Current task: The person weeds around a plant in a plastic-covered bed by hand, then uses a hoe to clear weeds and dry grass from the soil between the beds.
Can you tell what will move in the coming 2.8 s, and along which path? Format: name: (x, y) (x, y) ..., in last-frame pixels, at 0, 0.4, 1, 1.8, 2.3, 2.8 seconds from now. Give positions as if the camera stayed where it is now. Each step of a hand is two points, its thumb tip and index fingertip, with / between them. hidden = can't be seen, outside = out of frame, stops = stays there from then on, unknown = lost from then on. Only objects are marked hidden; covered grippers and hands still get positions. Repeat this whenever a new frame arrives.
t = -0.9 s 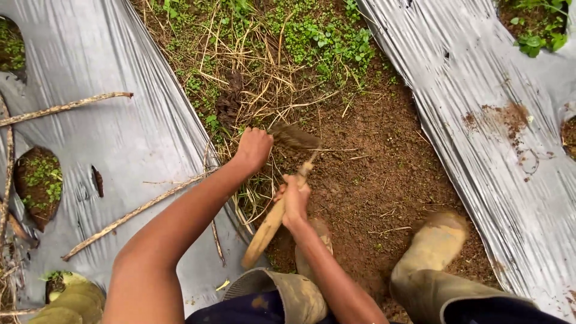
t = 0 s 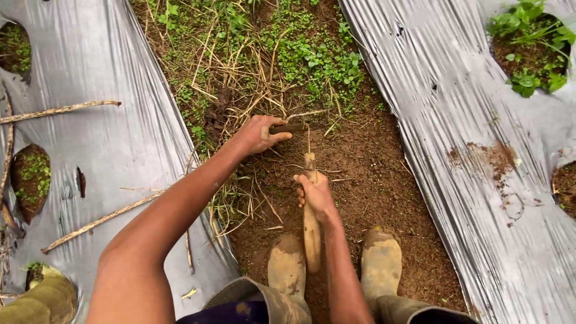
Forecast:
small hoe with wooden handle: (311, 183) (320, 176) (351, 169) (295, 196) (299, 183) (322, 179)
left hand: (289, 137)/(283, 132) (285, 141)/(278, 134) (242, 151)/(249, 148) (271, 161)/(275, 148) (287, 136)/(286, 128) (267, 142)/(268, 137)
right hand: (295, 177)/(296, 180) (309, 178)/(309, 180) (347, 159)/(347, 160) (293, 185)/(290, 186) (288, 180)/(288, 184) (311, 174)/(311, 175)

